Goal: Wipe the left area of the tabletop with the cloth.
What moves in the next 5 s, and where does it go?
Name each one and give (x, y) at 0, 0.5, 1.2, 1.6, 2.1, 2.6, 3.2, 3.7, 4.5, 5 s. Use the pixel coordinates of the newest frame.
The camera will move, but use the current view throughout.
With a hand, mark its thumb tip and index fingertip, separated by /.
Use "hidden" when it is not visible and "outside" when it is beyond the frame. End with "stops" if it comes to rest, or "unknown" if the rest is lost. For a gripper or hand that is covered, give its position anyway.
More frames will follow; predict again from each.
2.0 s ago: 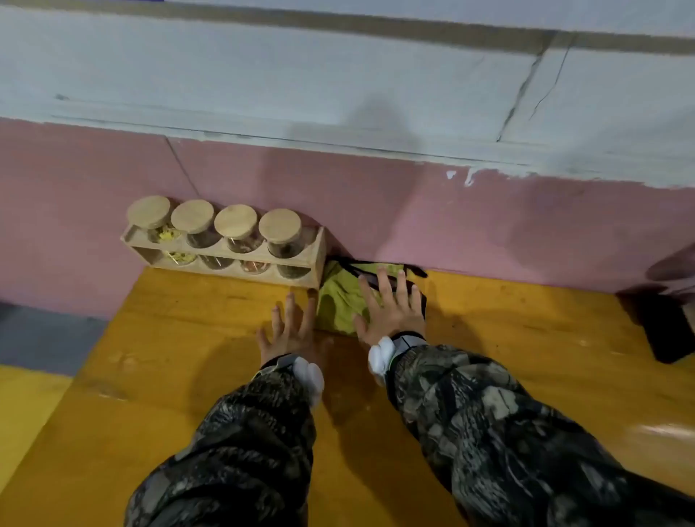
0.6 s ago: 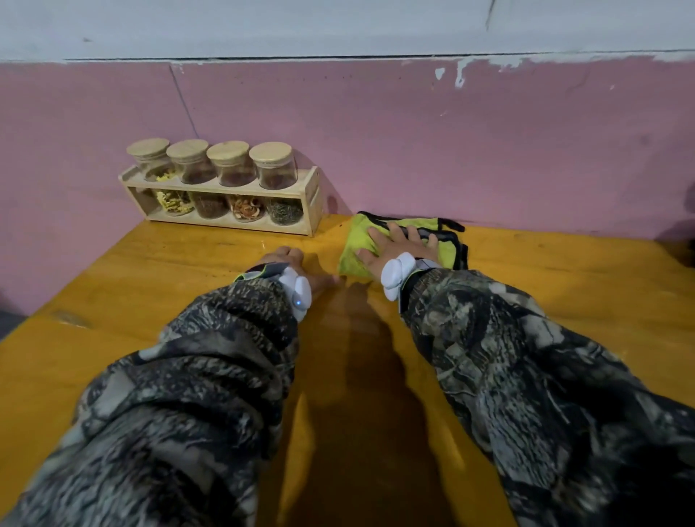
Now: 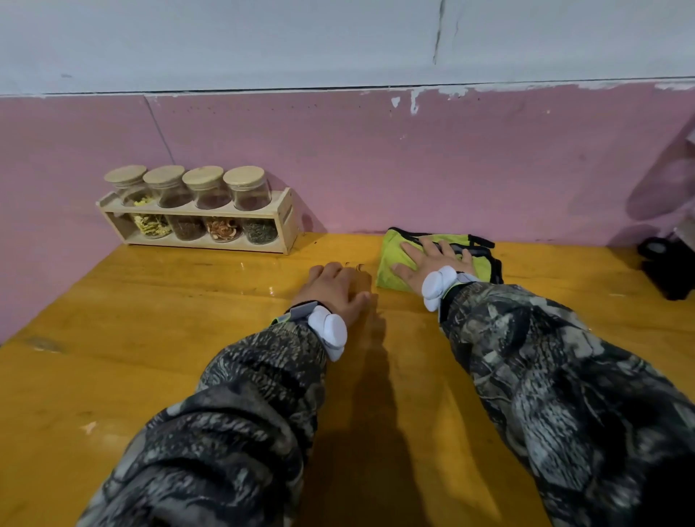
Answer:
yellow-green cloth with black trim: (438, 261) (502, 265) (589, 267) (598, 278) (628, 316) (682, 352) (643, 334) (607, 333) outside outside
left hand: (365, 292)/(350, 271) (454, 301)/(434, 278) (562, 329)/(513, 294) (558, 337)/(510, 297) (556, 334)/(518, 313) (619, 378)/(586, 334) (593, 341)/(557, 298) (565, 342)/(545, 307) (661, 374)/(633, 348) (682, 400)/(633, 355)
right hand: (393, 265)/(404, 242) (457, 268)/(464, 245) (547, 269)/(551, 246) (549, 278)/(551, 254) (572, 318)/(573, 287) (619, 350)/(611, 312) (582, 333)/(575, 297) (550, 336)/(544, 300) (653, 369)/(653, 328) outside

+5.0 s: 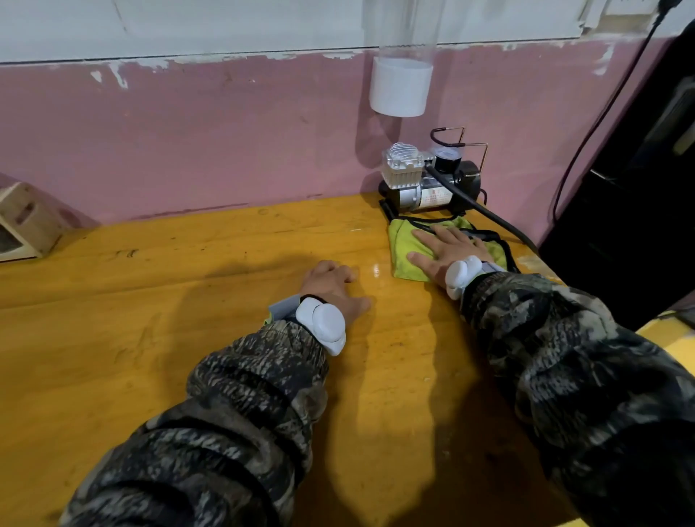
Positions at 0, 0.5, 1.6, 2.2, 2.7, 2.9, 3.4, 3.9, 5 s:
yellow-green cloth with black trim: (448, 249) (468, 243) (425, 258) (334, 268) (263, 269) (229, 273) (208, 278) (191, 274) (13, 290)
left hand: (371, 295)/(352, 272) (371, 297)/(353, 274) (292, 296)/(284, 277) (192, 311)/(189, 289) (96, 327)/(97, 306) (55, 337)/(56, 316) (55, 360)/(46, 324) outside outside
right hand: (409, 255)/(416, 230) (435, 249)/(439, 228) (365, 253)/(394, 231) (277, 267)/(307, 242) (203, 275)/(225, 245) (172, 279)/(195, 249) (170, 296)/(186, 265) (139, 293)/(166, 259) outside

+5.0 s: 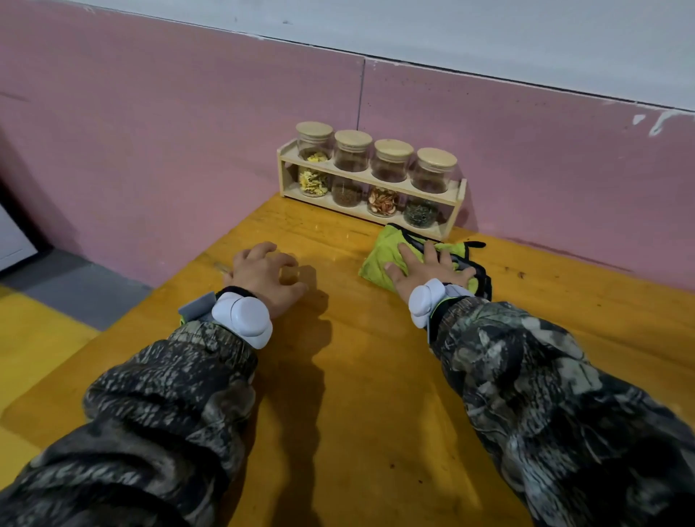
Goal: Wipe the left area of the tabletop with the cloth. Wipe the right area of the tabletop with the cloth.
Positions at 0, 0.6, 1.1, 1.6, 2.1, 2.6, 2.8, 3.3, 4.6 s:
yellow-green cloth with black trim: (425, 263) (360, 243) (316, 228) (292, 218) (278, 233) (256, 261) (252, 262) (294, 278) (461, 341)
left hand: (304, 283)/(297, 261) (259, 260)/(259, 248) (223, 254)/(229, 241) (219, 254)/(227, 241) (202, 262)/(209, 247) (164, 314)/(169, 299) (179, 321)/(185, 307) (208, 327)/(209, 306) (413, 391)/(408, 366)
right hand: (386, 264)/(403, 243) (323, 247)/(342, 226) (280, 232)/(300, 213) (257, 222)/(278, 205) (236, 244)/(257, 222) (211, 274)/(237, 246) (212, 274)/(241, 244) (253, 295)/(283, 260) (412, 350)/(428, 312)

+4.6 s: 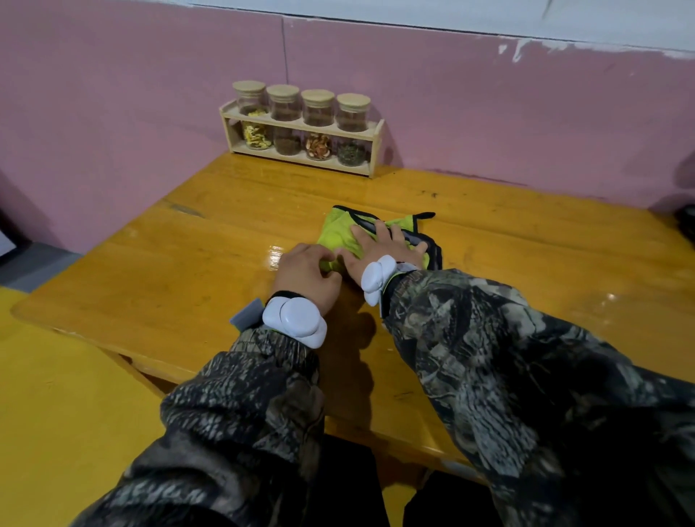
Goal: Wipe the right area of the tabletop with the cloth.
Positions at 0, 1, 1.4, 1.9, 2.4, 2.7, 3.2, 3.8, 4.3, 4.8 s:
yellow-green cloth with black trim: (379, 242) (504, 270) (565, 284) (570, 284) (660, 310) outside outside outside outside outside
left hand: (332, 271)/(331, 257) (469, 293)/(465, 276) (523, 306)/(528, 289) (512, 291)/(517, 281) (599, 316)/(611, 305) (670, 333)/(680, 320) outside outside outside outside
right hand: (338, 250)/(355, 225) (466, 270)/(476, 244) (526, 281)/(532, 252) (514, 264)/(526, 243) (596, 286)/(604, 261) (652, 295)/(659, 271) outside outside outside outside

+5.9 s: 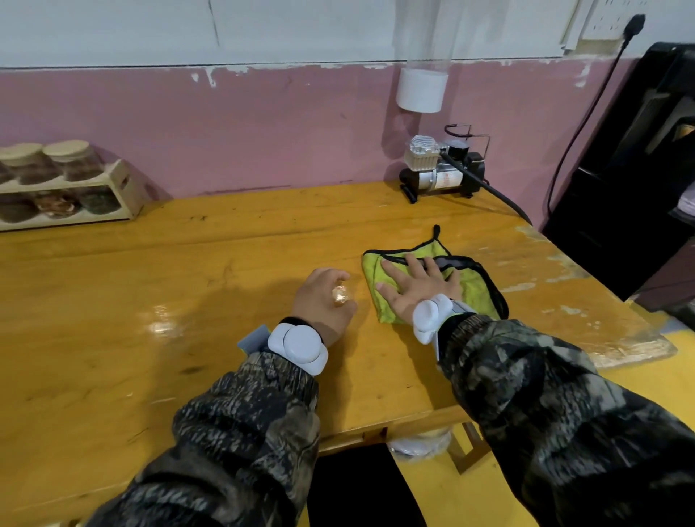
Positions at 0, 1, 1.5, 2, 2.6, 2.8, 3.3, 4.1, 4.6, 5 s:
yellow-green cloth with black trim: (431, 285) (339, 293) (297, 297) (231, 300) (150, 312) (117, 316) (24, 325) outside outside outside
left hand: (354, 298)/(350, 277) (240, 321)/(239, 299) (209, 318)/(211, 298) (122, 332)/(124, 314) outside outside outside outside outside outside
right hand: (376, 286)/(385, 260) (303, 301)/(309, 269) (252, 307)/(267, 274) (181, 316)/(205, 280) (92, 333)/(120, 293) (56, 337)/(87, 298) outside outside outside outside

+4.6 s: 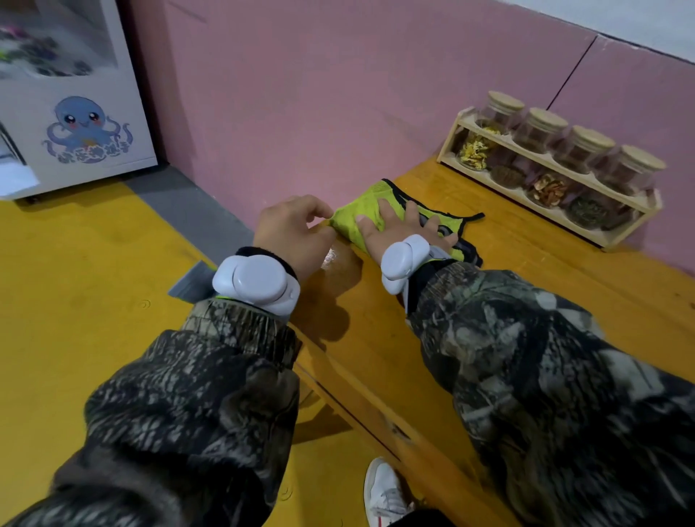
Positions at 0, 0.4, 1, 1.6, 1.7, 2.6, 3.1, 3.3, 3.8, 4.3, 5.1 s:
yellow-green cloth with black trim: (404, 225) (382, 239) (358, 259) (427, 315) (456, 338) (645, 500) outside outside outside outside outside
left hand: (326, 225)/(332, 215) (287, 255)/(295, 241) (275, 290)/(278, 273) (354, 339)/(361, 322) (375, 352)/(381, 335) (598, 476)/(601, 452) outside outside outside outside outside
right hand: (351, 219)/(380, 202) (320, 233)/(353, 210) (291, 266)/(318, 229) (364, 326)/(381, 274) (386, 346)/(401, 287) (587, 502)/(565, 406) outside/(689, 490) outside outside outside outside

